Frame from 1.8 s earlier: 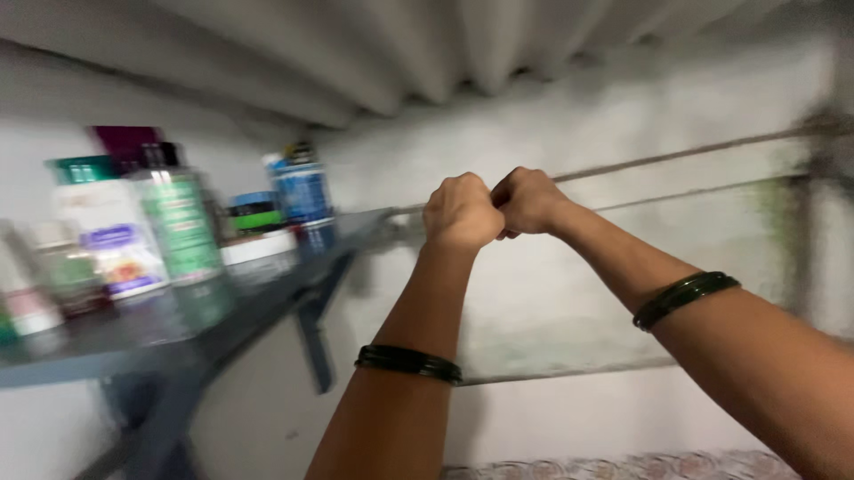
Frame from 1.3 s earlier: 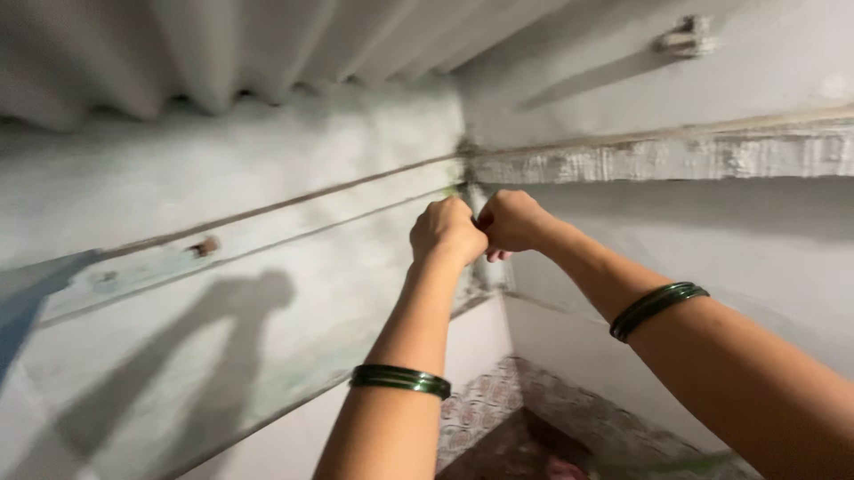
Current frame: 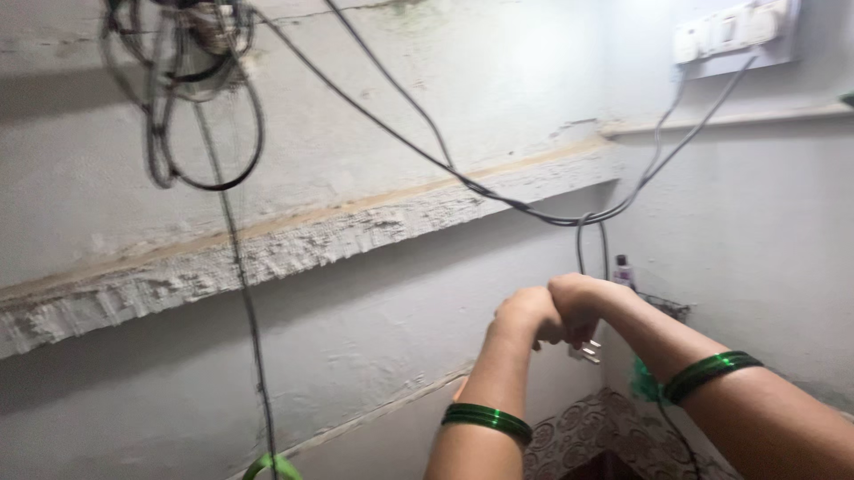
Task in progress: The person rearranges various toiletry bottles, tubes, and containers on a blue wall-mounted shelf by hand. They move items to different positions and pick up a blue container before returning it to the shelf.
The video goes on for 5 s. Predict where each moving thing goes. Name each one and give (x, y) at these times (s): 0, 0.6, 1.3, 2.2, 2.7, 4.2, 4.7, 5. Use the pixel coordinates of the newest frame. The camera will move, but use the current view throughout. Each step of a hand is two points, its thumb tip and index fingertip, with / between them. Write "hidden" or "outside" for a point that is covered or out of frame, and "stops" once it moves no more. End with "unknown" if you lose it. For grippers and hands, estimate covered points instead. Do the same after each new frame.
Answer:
purple Lux body wash bottle: (623, 277) (623, 277) (623, 277) (617, 266) (614, 261) (410, 336) (317, 375) (241, 434)
left hand: (557, 342)/(551, 335) (684, 290)/(678, 288) (641, 282)/(604, 242) (608, 291)/(562, 268) (606, 285)/(563, 265) (400, 334)/(387, 332) (329, 352)/(309, 367) (260, 405)/(230, 429)
right hand: (561, 337)/(565, 334) (682, 292)/(682, 283) (627, 267)/(625, 251) (603, 275)/(600, 259) (611, 265)/(605, 255) (405, 323)/(386, 290) (321, 409)/(303, 367) (246, 470)/(231, 420)

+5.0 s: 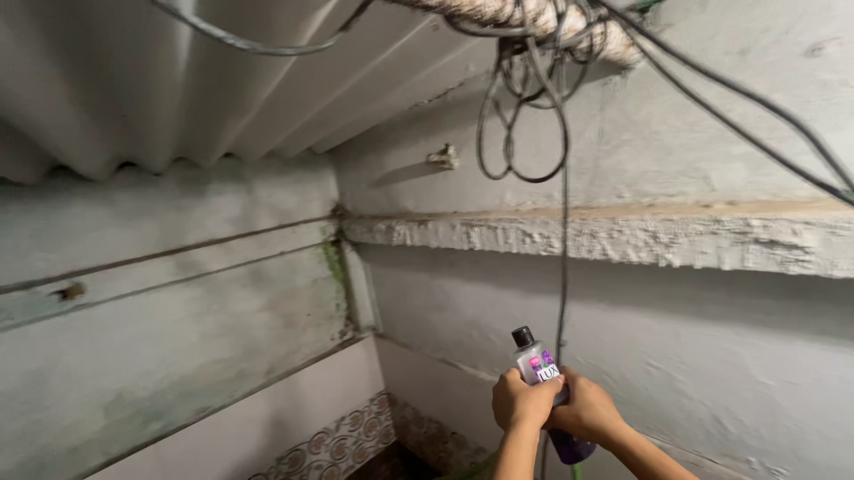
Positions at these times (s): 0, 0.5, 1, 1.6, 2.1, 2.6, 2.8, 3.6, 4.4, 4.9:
purple Lux body wash bottle: (551, 393) (452, 380) (384, 382) (236, 368) (148, 313) (61, 262) outside outside outside outside
left hand: (562, 380)/(538, 383) (463, 369)/(441, 371) (397, 371)/(372, 373) (247, 358)/(220, 360) (161, 306)/(136, 305) (77, 254)/(50, 246) (15, 235)/outside outside outside outside
right hand: (541, 421)/(555, 379) (447, 401)/(459, 362) (384, 389)/(391, 364) (233, 373)/(242, 354) (155, 337)/(152, 318) (49, 295)/(68, 272) outside outside outside outside

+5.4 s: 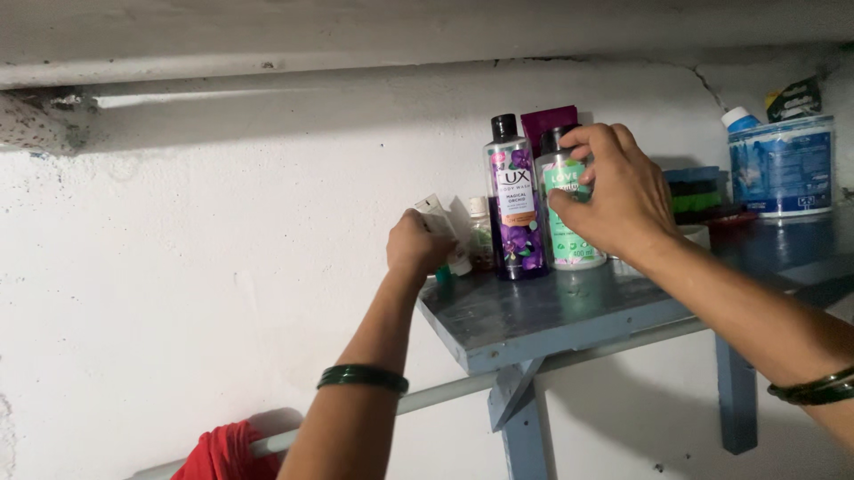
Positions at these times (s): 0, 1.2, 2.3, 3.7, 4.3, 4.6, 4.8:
purple Lux body wash bottle: (515, 200) (515, 200) (515, 200) (448, 213) (429, 205) stops
mint green bottle with black cap: (570, 200) (564, 196) (564, 196) (505, 208) (452, 212) (443, 214) (443, 214)
small white and pink tube: (446, 237) (592, 258) stops
small tube with green cap: (435, 251) (613, 268) stops
small clear bottle of amber liquid: (480, 236) (476, 239) (551, 260) (540, 281) stops
left hand: (450, 240)/(427, 228) (467, 247)/(450, 225) (500, 206)/(474, 229) (468, 250)/(434, 229) (446, 245)/(414, 232) (450, 251)/(415, 241) (448, 250)/(412, 241)
right hand: (559, 202)/(570, 144) (608, 231)/(610, 212) (537, 241)/(524, 213) (498, 229)/(520, 210) (473, 237)/(501, 208) (475, 244)/(504, 230) (475, 223)/(507, 212)

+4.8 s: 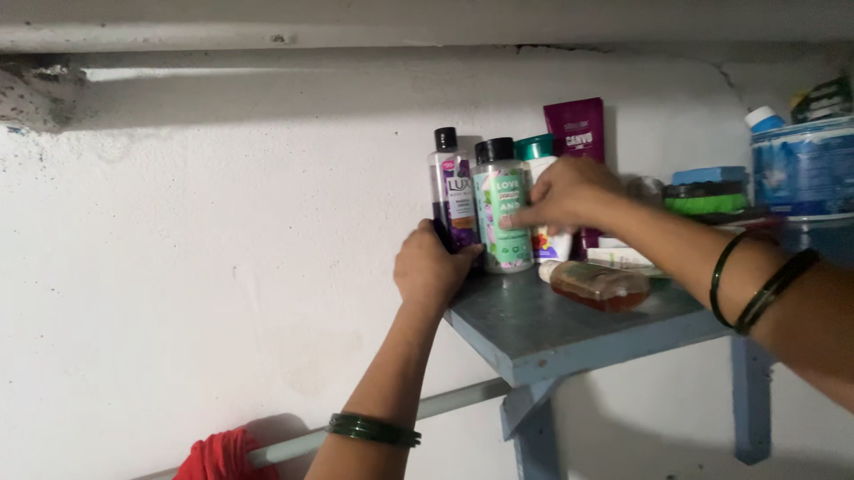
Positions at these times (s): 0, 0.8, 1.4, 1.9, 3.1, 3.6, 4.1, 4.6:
mint green bottle with black cap: (503, 207) (534, 209) stops
white bottle with teal cap: (544, 200) (544, 200) (544, 200) (586, 159) (653, 255) (653, 255) (653, 252) (651, 247)
small white and pink tube: (621, 257) (686, 269) (542, 208) (524, 197) (533, 177) (528, 153) (510, 229) (515, 239)
left hand: (480, 250)/(438, 239) (568, 225)/(579, 218) (548, 174)/(531, 191) (521, 165)/(504, 173) (527, 143)/(511, 153) (548, 149)/(517, 167) (532, 253)/(504, 238) (537, 213)/(484, 207)
right hand: (511, 221)/(544, 210) (646, 273)/(640, 266) (572, 157)/(581, 158) (586, 156)/(604, 149) (601, 179)/(595, 180) (549, 161)/(533, 160) (637, 265)/(609, 245) (672, 177)/(663, 163)

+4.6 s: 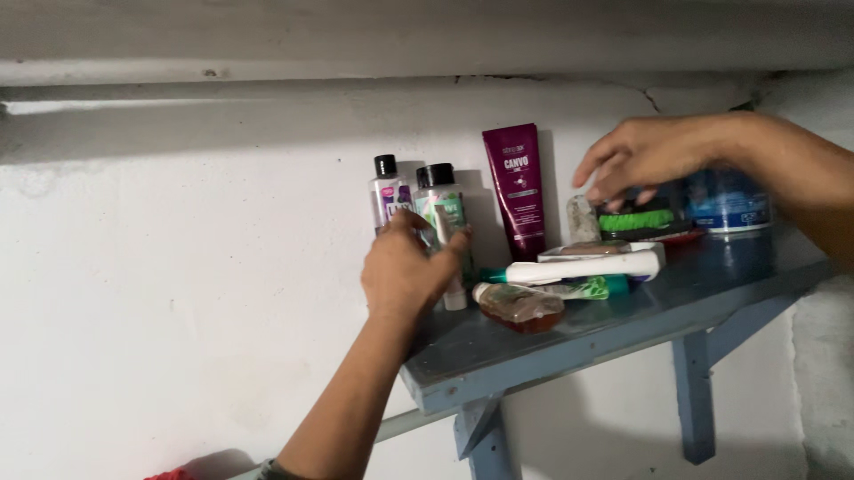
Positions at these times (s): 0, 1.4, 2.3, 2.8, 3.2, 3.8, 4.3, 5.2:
white bottle with teal cap: (576, 269) (576, 269) (576, 269) (576, 269) (563, 273) (585, 185) (564, 196) (574, 206)
magenta Streax tube: (516, 189) (516, 189) (489, 192) (467, 168) stops
small white and pink tube: (450, 260) (431, 236) stops
left hand: (463, 236)/(417, 230) (451, 110)/(431, 94) (436, 139)/(407, 126) (452, 162)/(438, 146) (573, 176)/(576, 146) (530, 115)/(508, 140) (537, 194)/(519, 192) (523, 202)/(511, 200)
right hand: (590, 198)/(585, 184) (552, 194)/(555, 180) (498, 209)/(500, 213) (521, 229)/(518, 197) (569, 283)/(550, 252) (593, 193)/(593, 177) (569, 203)/(555, 207) (548, 217)/(552, 233)

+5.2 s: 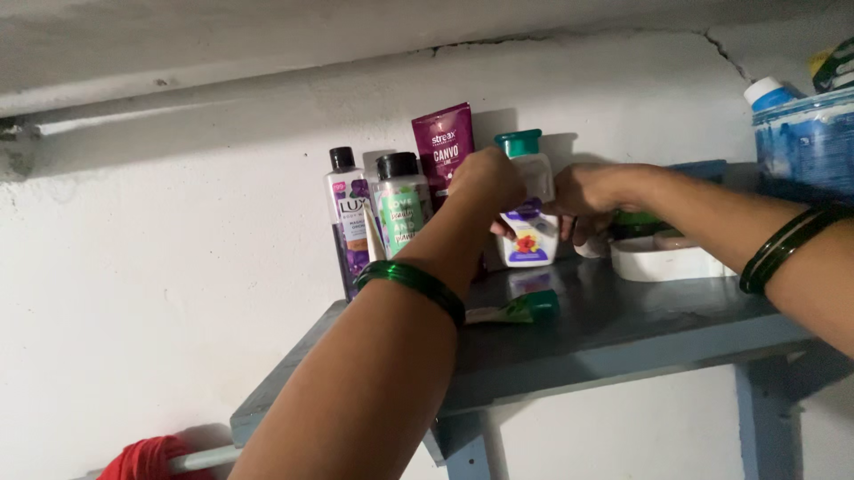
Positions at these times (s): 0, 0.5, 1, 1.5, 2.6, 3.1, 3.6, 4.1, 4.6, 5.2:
white bottle with teal cap: (526, 200) (529, 225) (488, 207) stops
magenta Streax tube: (447, 167) (459, 172) (491, 248) (454, 181) stops
small white and pink tube: (374, 233) (374, 233) (374, 233) (374, 233) (374, 233) (374, 233) (374, 233) (374, 233) (393, 257) (402, 250)
small tube with green cap: (514, 311) (514, 311) (514, 311) (521, 299) (491, 234) (484, 244) (463, 276) stops
small clear bottle of amber liquid: hidden hidden hidden (458, 299) (493, 291) (454, 234) (468, 181) (453, 246) (447, 246) (445, 248)
left hand: (512, 190)/(504, 187) (517, 160)/(515, 145) (505, 93)/(498, 96) (453, 289)/(467, 257) (450, 308)/(501, 280) (441, 246)/(436, 245) (434, 194)/(440, 154) (386, 223)/(322, 211) (402, 276)/(396, 277) (410, 278)/(399, 278)
right hand: (548, 206)/(559, 225) (528, 215)/(557, 225) (535, 185)/(570, 190) (513, 309)/(513, 283) (493, 249)/(494, 231) (494, 241)/(498, 225) (455, 132)/(439, 148) (437, 248)/(436, 211) (433, 247)/(426, 198) (428, 262)/(436, 202)

